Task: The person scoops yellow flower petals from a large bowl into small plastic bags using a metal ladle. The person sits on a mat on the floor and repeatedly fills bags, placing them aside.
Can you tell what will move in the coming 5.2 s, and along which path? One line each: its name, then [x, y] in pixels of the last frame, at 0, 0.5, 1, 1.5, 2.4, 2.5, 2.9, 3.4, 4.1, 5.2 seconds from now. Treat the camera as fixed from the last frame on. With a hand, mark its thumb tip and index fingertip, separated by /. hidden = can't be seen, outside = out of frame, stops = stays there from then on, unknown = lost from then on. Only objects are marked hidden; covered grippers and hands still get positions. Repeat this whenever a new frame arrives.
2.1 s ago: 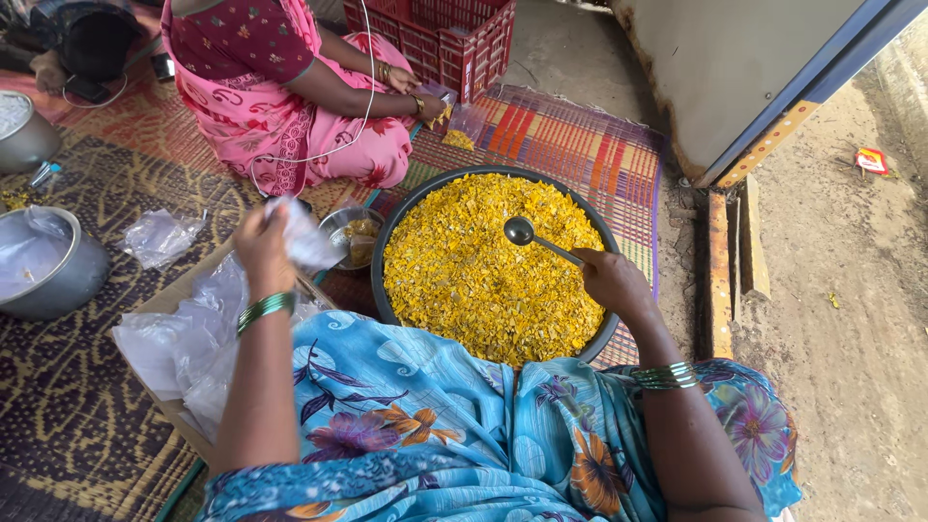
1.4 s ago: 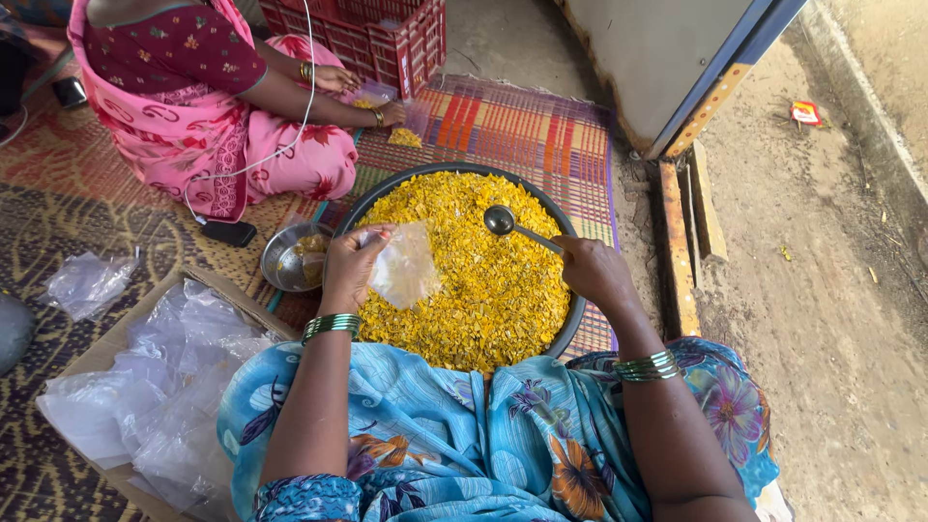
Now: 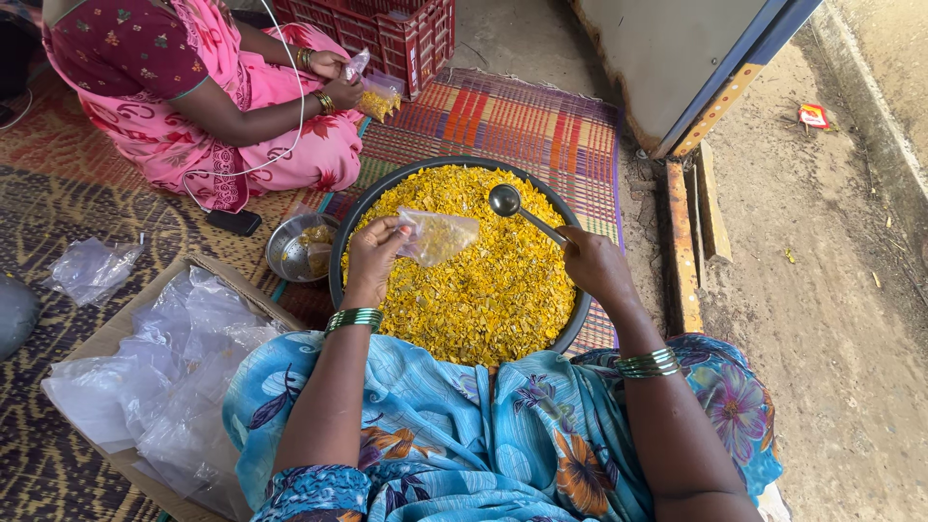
metal ladle: [529, 216] [501, 218] [481, 215] [560, 218] [497, 249] [492, 250] [482, 266] [482, 262] [466, 245] [502, 237]
small clear plastic bag: [436, 236] [483, 248] [473, 285] [414, 232] [413, 250] [413, 250] [411, 252] [409, 250] [438, 239] [398, 226]
left hand: [407, 230]/[407, 222] [445, 256]/[449, 232] [462, 257]/[472, 264] [417, 235]/[402, 236] [422, 254]/[410, 252] [423, 255]/[412, 254] [421, 256]/[413, 255] [436, 255]/[434, 252] [461, 253]/[426, 203] [386, 227]/[387, 220]
right hand: [570, 246]/[560, 230] [535, 233]/[514, 259] [503, 256]/[501, 249] [591, 239]/[586, 237] [538, 266]/[529, 256] [536, 268]/[526, 259] [526, 276]/[513, 268] [527, 274]/[516, 266] [517, 275]/[497, 248] [543, 263]/[518, 240]

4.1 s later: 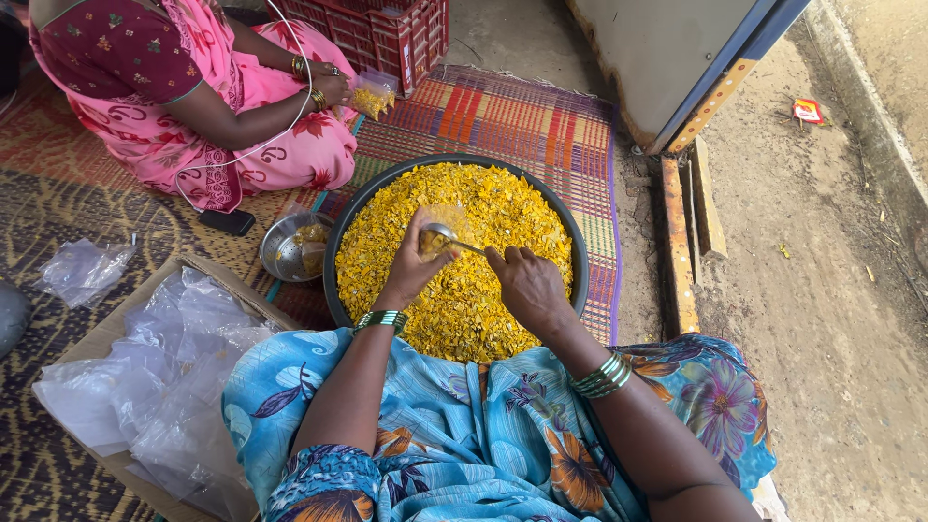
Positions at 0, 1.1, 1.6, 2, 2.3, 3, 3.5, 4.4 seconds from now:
metal ladle: [461, 244] [497, 236] [475, 273] [486, 258] [467, 273] [519, 237] [533, 281] [478, 263]
small clear plastic bag: [434, 238] [393, 225] [399, 255] [401, 254] [406, 256] [424, 249] [401, 252] [404, 257]
left hand: [457, 252]/[421, 202] [381, 226]/[382, 219] [423, 242]/[424, 235] [428, 247]/[427, 241] [446, 251]/[446, 243] [414, 226]/[411, 240] [408, 231]/[410, 230] [441, 244]/[445, 242]
right hand: [512, 273]/[492, 246] [538, 261]/[513, 238] [514, 293]/[497, 279] [528, 274]/[514, 264] [503, 287]/[489, 283] [565, 259]/[545, 244] [561, 281]/[552, 278] [516, 277]/[506, 266]

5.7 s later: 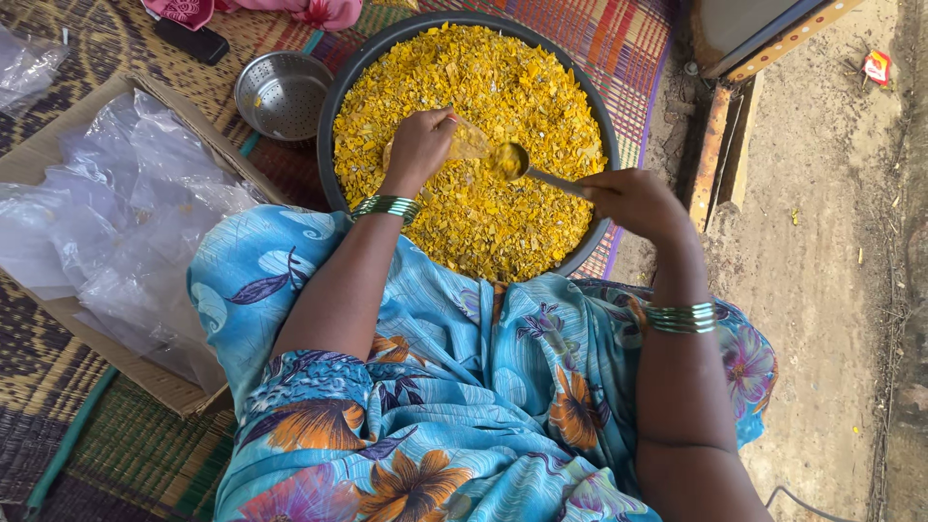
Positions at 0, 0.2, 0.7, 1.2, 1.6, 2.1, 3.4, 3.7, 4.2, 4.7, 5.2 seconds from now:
metal ladle: [541, 175] [528, 156] [487, 163] [516, 87] [560, 83] [561, 100] [519, 89] [519, 102] [513, 103] [505, 150] [505, 158]
small clear plastic bag: [444, 142] [444, 138] [417, 142] [414, 116] [348, 95] [237, 68] [307, 118] stops
left hand: [454, 117]/[454, 111] [458, 118]/[461, 118] [454, 125]/[456, 122] [386, 63]/[395, 65] [300, 41]/[316, 40] [182, 10]/[197, 8] [195, 205]/[207, 204] [155, 190]/[164, 194] [239, 241]/[172, 234] [242, 237]/[169, 218] [220, 220]/[204, 226]
right hand: [588, 194]/[581, 185] [577, 185]/[568, 175] [525, 188]/[525, 186] [555, 151]/[557, 133] [582, 146]/[594, 127] [580, 156]/[589, 138] [567, 149]/[568, 131] [568, 160]/[571, 139] [581, 146]/[574, 128] [562, 178]/[555, 164] [563, 179]/[556, 167]

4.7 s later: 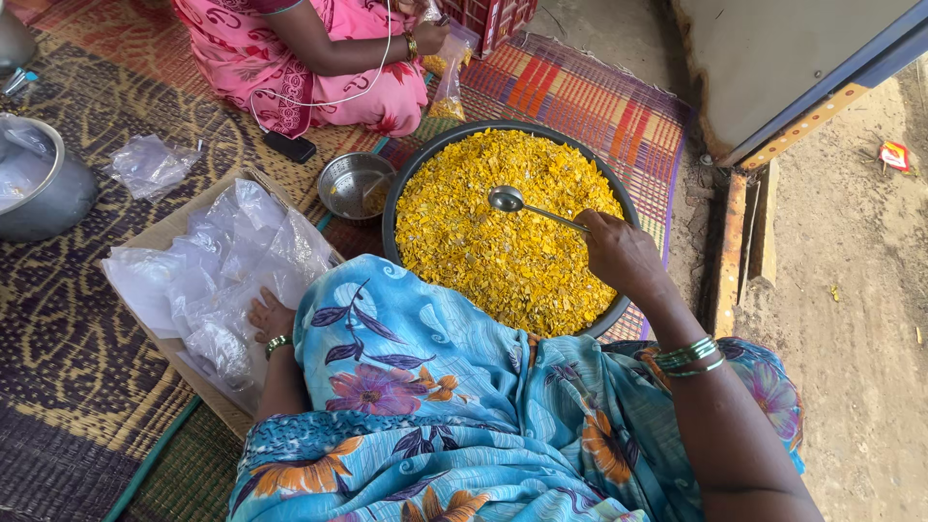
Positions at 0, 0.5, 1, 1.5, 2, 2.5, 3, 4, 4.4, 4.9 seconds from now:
metal ladle: [538, 212] [538, 218] [563, 197] [583, 223] [531, 264] [530, 262] [552, 230] [531, 239] stops
small clear plastic bag: hidden hidden [337, 149] [441, 186] [452, 190] [453, 185] [452, 187] [478, 205] [495, 224] [497, 229]
left hand: [312, 295]/[256, 278] [295, 280]/[282, 285] [327, 164]/[304, 160] [438, 196]/[427, 194] [451, 201]/[443, 197] [455, 195]/[444, 191] [449, 195]/[438, 192] [469, 216]/[455, 211] [491, 243]/[472, 233] [500, 254]/[483, 239]
right hand: [589, 233]/[582, 222] [590, 234]/[583, 225] [614, 221]/[607, 208] [622, 243]/[617, 234] [565, 282]/[552, 274] [569, 283]/[553, 271] [584, 248]/[580, 246] [570, 258]/[562, 254] [570, 256]/[564, 253] [562, 261]/[552, 257]

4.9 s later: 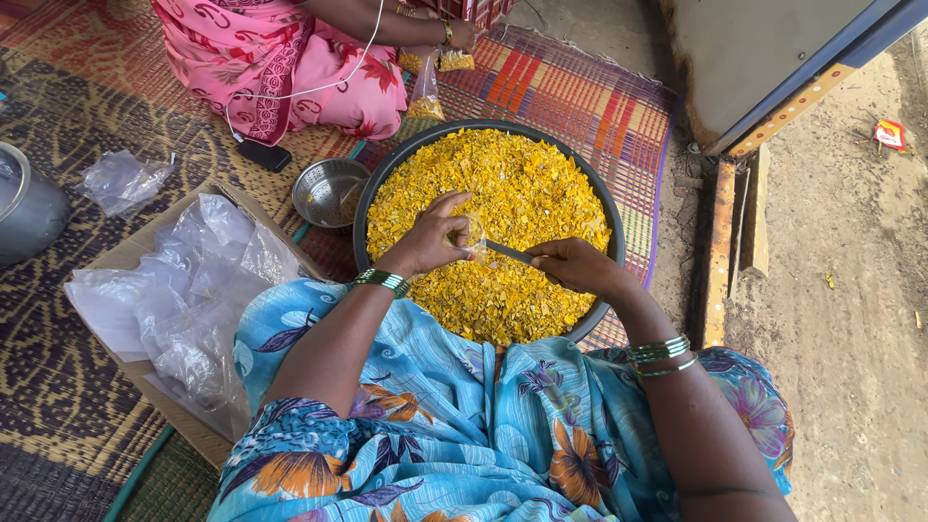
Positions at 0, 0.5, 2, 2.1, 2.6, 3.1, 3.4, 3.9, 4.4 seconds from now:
metal ladle: [497, 246] [494, 247] [484, 236] [486, 242] [493, 225] [515, 231] [561, 224] [550, 261] [537, 233]
small clear plastic bag: [467, 233] [462, 234] [463, 246] [459, 245] [457, 235] [434, 248] [392, 253] [392, 251] [398, 243]
left hand: [471, 259]/[453, 245] [476, 277]/[469, 185] [470, 273]/[474, 189] [468, 274]/[474, 193] [480, 243]/[469, 188] [450, 228]/[438, 205] [466, 260]/[443, 225] [438, 230]/[439, 210] [433, 231]/[436, 229]
right hand: [534, 264]/[525, 260] [535, 263]/[526, 253] [535, 251]/[520, 239] [534, 254]/[527, 247] [540, 245]/[530, 234] [557, 241]/[552, 235] [601, 238]/[593, 235] [581, 270]/[582, 274] [570, 250]/[567, 241]

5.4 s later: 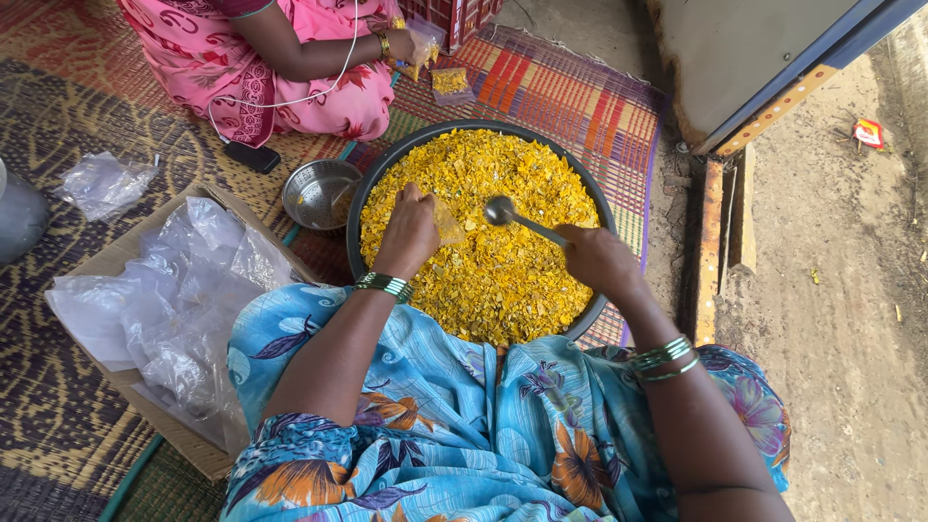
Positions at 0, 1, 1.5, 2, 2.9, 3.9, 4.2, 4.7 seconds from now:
metal ladle: [525, 222] [521, 233] [468, 231] [519, 224] [467, 217] [520, 195] [517, 198] [514, 203]
small clear plastic bag: [439, 225] [453, 232] [425, 240] [409, 183] [424, 215] [323, 171] [307, 157] [322, 196]
left hand: [428, 221]/[430, 198] [440, 238]/[455, 215] [437, 227]/[447, 208] [401, 201]/[401, 164] [436, 214]/[430, 188] [302, 131]/[296, 125] [290, 129]/[285, 109] [314, 294]/[292, 249]
right hand: [567, 248]/[555, 234] [556, 254]/[550, 242] [523, 261]/[499, 239] [559, 255]/[538, 233] [517, 254]/[493, 227] [551, 239]/[545, 211] stops

